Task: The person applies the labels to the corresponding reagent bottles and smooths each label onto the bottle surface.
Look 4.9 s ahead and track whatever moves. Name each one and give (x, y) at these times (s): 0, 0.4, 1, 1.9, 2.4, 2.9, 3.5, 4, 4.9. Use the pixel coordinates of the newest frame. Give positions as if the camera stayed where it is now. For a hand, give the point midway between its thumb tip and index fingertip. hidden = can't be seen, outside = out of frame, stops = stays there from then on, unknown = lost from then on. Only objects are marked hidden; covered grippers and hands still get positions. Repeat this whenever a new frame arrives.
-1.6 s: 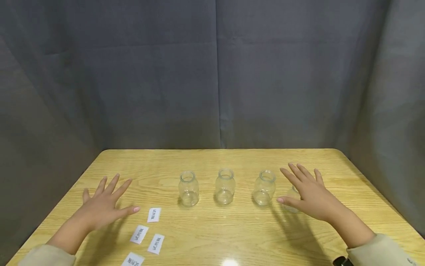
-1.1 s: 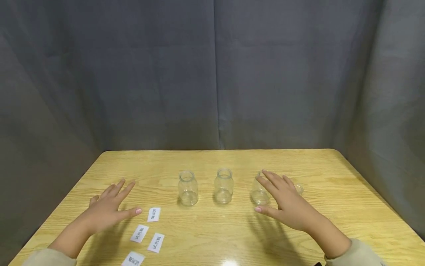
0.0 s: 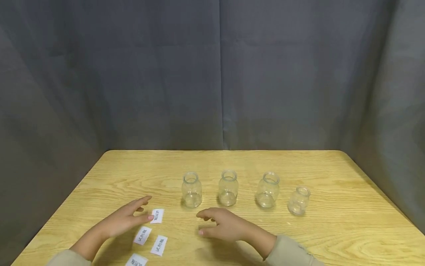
white printed adhesive label: (157, 216) (157, 216) (157, 216) (156, 215) (155, 213) (155, 212) (161, 210) (165, 207) (182, 198)
left hand: (157, 200) (159, 204) (160, 208) (158, 208) (157, 204) (157, 204) (162, 203) (165, 201) (179, 194)
right hand: (199, 218) (185, 216) (171, 215) (166, 208) (164, 205) (164, 202) (167, 203) (173, 201) (187, 193)

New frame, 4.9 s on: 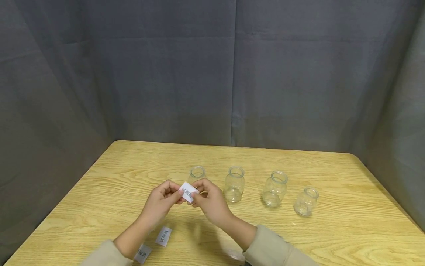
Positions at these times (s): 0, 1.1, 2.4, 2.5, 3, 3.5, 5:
white printed adhesive label: (189, 192) (208, 199) (219, 210) (219, 208) (217, 203) (215, 208) (231, 211)
left hand: (185, 188) (204, 197) (212, 204) (212, 203) (212, 201) (216, 203) (206, 209)
right hand: (193, 187) (211, 189) (221, 198) (221, 196) (222, 199) (214, 204) (232, 204)

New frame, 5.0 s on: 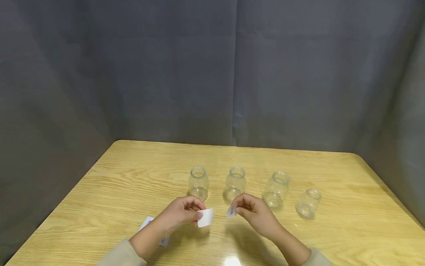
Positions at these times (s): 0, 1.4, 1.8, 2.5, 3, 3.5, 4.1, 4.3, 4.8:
white printed adhesive label: (232, 211) (210, 206) (205, 204) (201, 199) (199, 197) (198, 196) stops
blank white label backing paper: (205, 217) (205, 240) stops
left hand: (206, 209) (206, 200) (201, 199) (197, 195) (195, 193) (194, 191) (194, 189) (194, 190) (193, 185)
right hand: (233, 204) (214, 199) (211, 198) (208, 194) (206, 191) (205, 190) (206, 192) (206, 191) (206, 188)

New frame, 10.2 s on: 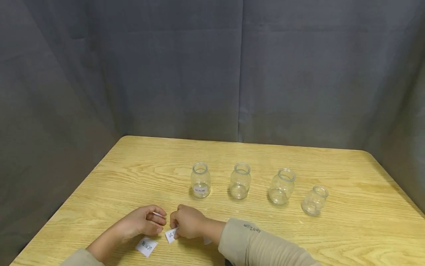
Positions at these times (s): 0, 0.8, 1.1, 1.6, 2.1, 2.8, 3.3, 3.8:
white printed adhesive label: (173, 234) (181, 230) (186, 223) (198, 204) (209, 201) (223, 198) (230, 196) (231, 196)
left hand: (168, 217) (176, 215) (181, 213) (192, 197) (202, 194) (215, 190) (222, 192) (222, 193)
right hand: (178, 229) (184, 222) (188, 214) (200, 197) (210, 194) (222, 189) (231, 187) (232, 186)

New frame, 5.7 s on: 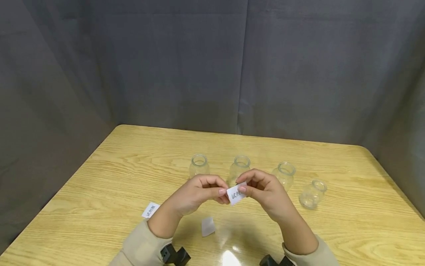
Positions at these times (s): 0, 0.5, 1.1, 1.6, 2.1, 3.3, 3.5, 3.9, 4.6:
white printed adhesive label: (237, 194) (235, 193) (232, 188) (232, 195) (233, 200) (250, 214) (258, 212) (254, 210) (247, 201)
blank white label backing paper: hidden hidden hidden hidden hidden (233, 214) (234, 221) (237, 228) (237, 230)
left hand: (228, 188) (227, 186) (224, 184) (231, 191) (230, 193) (231, 205) (233, 210) (237, 212) (239, 195)
right hand: (237, 183) (236, 183) (241, 184) (231, 193) (233, 195) (253, 206) (257, 201) (250, 201) (245, 194)

